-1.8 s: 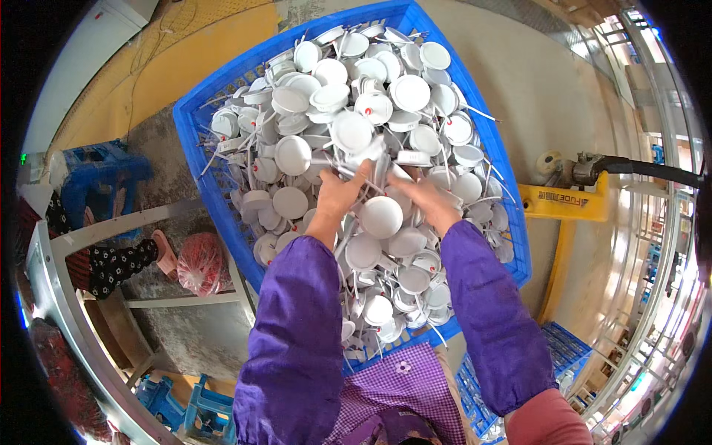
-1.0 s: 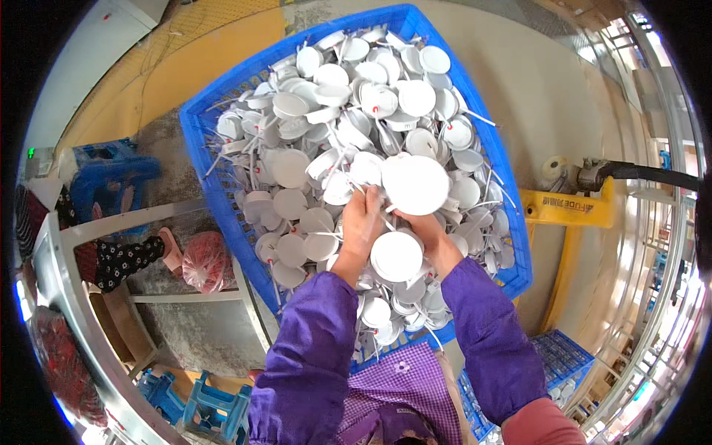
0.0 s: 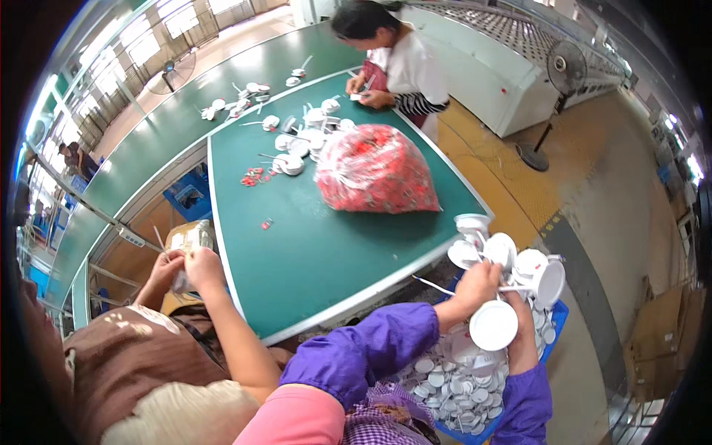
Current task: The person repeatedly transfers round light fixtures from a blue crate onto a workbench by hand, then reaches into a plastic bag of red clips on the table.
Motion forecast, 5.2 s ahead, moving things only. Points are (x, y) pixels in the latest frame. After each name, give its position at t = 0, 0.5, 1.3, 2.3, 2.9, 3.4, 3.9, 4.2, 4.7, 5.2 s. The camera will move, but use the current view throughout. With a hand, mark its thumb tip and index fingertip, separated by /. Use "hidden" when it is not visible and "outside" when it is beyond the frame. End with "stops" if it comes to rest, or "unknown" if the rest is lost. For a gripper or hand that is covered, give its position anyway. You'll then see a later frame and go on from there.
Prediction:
bunch of round white light fixtures: (506, 284) (331, 143) (326, 153) (314, 157) (314, 157) (314, 157) (314, 157) (314, 157) (314, 157) hidden
clear plastic bag of red clips: (375, 172) (375, 172) (375, 172) (390, 174) (401, 176) (404, 173) (398, 170) (399, 176) (404, 161) (404, 161)
left hand: (498, 265)/(490, 275) (335, 114)/(335, 127) (329, 142)/(316, 148) (375, 158)/(373, 156) (421, 145)/(418, 144) (371, 137)/(373, 134) (387, 182)/(360, 155) (383, 177)/(360, 160) (375, 187)/(354, 168) (428, 360)/(422, 351)
right hand: (506, 290)/(501, 282) (339, 124)/(335, 133) (341, 133)/(354, 116) (415, 236)/(418, 232) (449, 177)/(458, 179) (399, 146)/(395, 140) (392, 139)/(390, 129) (380, 121)/(380, 106) (486, 269)/(492, 261) (456, 406)/(460, 412)

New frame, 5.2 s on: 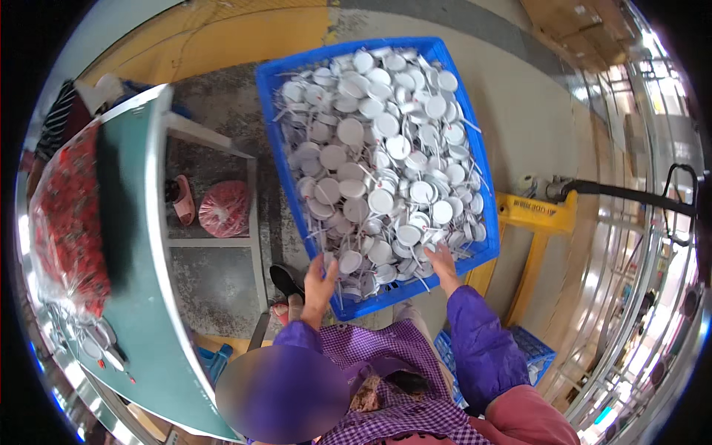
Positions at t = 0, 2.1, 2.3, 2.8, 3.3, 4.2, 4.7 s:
bunch of round white light fixtures: (373, 234) (353, 214) (355, 213) (386, 202) (401, 185) (47, 340) (54, 360)
left hand: (335, 264)/(323, 256) (349, 220)/(343, 218) (353, 213)/(349, 215) (383, 209)/(377, 191) (386, 188)/(363, 152) unknown
right hand: (424, 249)/(437, 243) (353, 227)/(355, 212) (356, 225)/(355, 208) (387, 225)/(387, 206) (411, 202)/(402, 162) (50, 335)/(44, 318) unknown

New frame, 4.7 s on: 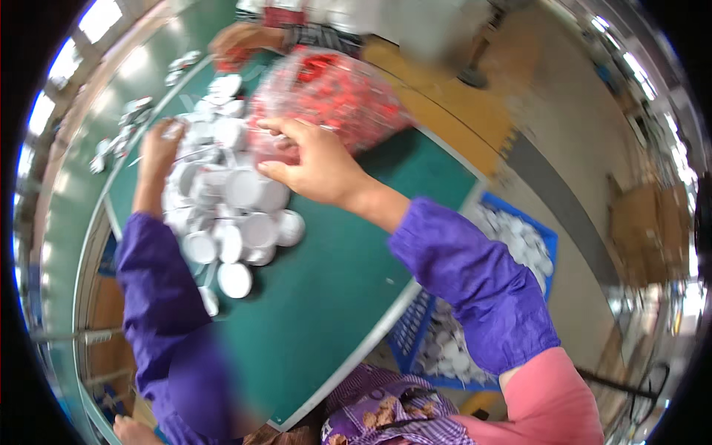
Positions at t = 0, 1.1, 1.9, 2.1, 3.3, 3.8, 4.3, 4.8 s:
bunch of round white light fixtures: hidden (451, 357) (452, 351) (447, 351) (459, 347) (493, 347) (534, 320) (354, 143)
left hand: (182, 125)/(173, 121) (437, 340)/(418, 328) (450, 346)/(437, 336) (445, 344)/(430, 335) (460, 345)/(458, 337) (494, 347)/(493, 335) (532, 324)/(527, 300) (322, 139)/(319, 124)
right hand: (263, 171)/(265, 124) (483, 365)/(478, 370) (460, 355)/(465, 354) (453, 352)/(450, 351) (464, 344)/(460, 346) (499, 347)/(496, 346) (542, 319)/(541, 306) (346, 119)/(338, 118)

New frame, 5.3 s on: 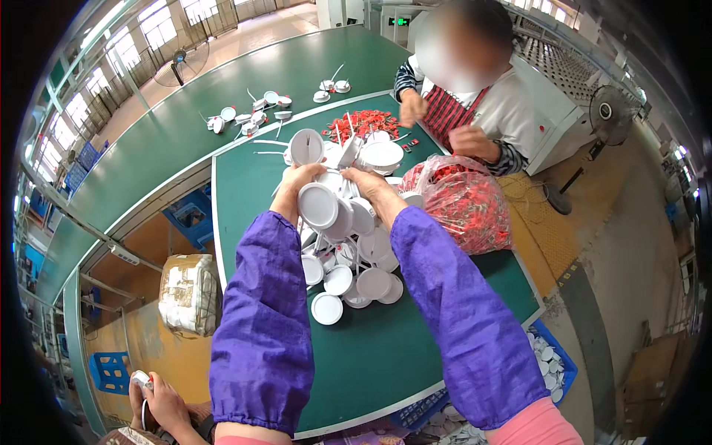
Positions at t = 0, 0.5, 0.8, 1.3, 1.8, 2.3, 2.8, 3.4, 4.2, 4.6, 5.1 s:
bunch of round white light fixtures: (339, 187) (343, 197) (355, 203) hidden hidden hidden hidden hidden hidden hidden hidden
bunch of round white light fixtures: hidden hidden hidden hidden (467, 416) (467, 413) (458, 408) (459, 414) (531, 401) (433, 289) (329, 277)
left hand: (319, 169)/(320, 164) (337, 178)/(310, 167) (353, 145)/(341, 126) (469, 418)/(459, 409) (455, 410)/(462, 379) (471, 406)/(463, 382) (464, 403)/(464, 391) (470, 415)/(470, 399) (533, 425)/(533, 388) (440, 308)/(413, 262) (320, 271)/(298, 253)
right hand: (339, 169)/(340, 173) (355, 187)/(372, 172) (486, 307)/(490, 288) outside (494, 420)/(488, 423) (490, 411)/(482, 414) (477, 406)/(470, 407) (476, 410)/(471, 408) (545, 408)/(542, 396) (449, 287)/(437, 271) (332, 259)/(348, 240)

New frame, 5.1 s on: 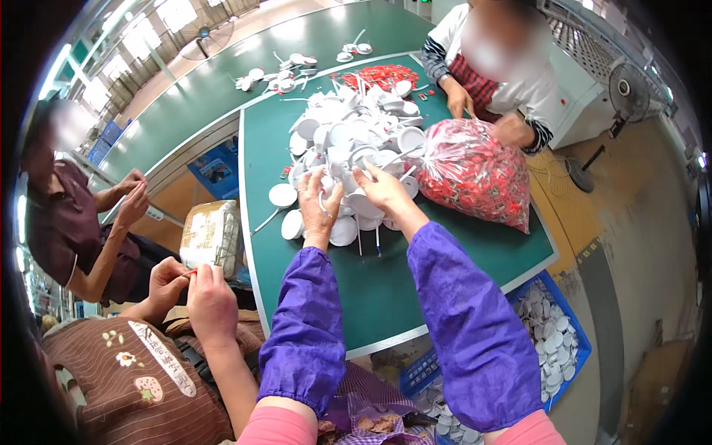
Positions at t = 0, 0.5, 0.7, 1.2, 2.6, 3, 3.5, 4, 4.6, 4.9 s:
bunch of round white light fixtures: (350, 200) (369, 220) (369, 220) hidden hidden hidden hidden hidden hidden hidden
bunch of round white light fixtures: hidden hidden hidden hidden (455, 421) (452, 421) (456, 425) (463, 425) (471, 417) (487, 419)
left hand: (341, 186)/(323, 170) (335, 187)/(309, 164) (355, 164)/(342, 123) (440, 403)/(434, 380) (459, 406)/(452, 402) (470, 419)/(462, 413) (475, 418)/(471, 419) (482, 426)/(477, 420) (484, 426)/(491, 410) (493, 429)/(499, 411)
right hand: (353, 171)/(370, 163) (448, 218)/(458, 189) (548, 325)/(551, 316) (464, 439)/(458, 441) (481, 427)/(489, 431) (467, 424)/(477, 430) (477, 420)/(470, 422) (469, 430)/(463, 429) (483, 426)/(475, 426) (498, 426)/(489, 423)

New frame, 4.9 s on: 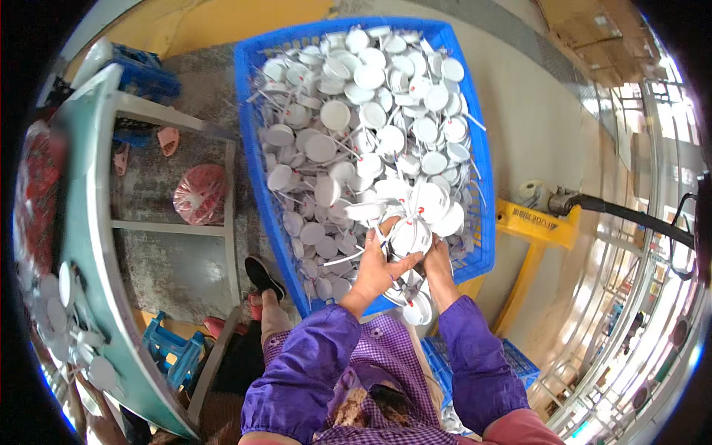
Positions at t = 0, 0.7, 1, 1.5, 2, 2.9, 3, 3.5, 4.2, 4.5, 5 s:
bunch of round white light fixtures: (409, 231) (445, 184) (206, 105) hidden (32, 281) hidden hidden hidden hidden hidden hidden
left hand: (417, 258)/(397, 223) (452, 292)/(400, 209) (122, 393)/(64, 230) unknown
right hand: (430, 231)/(417, 235) (447, 191)/(447, 164) (297, 104)/(294, 82) unknown

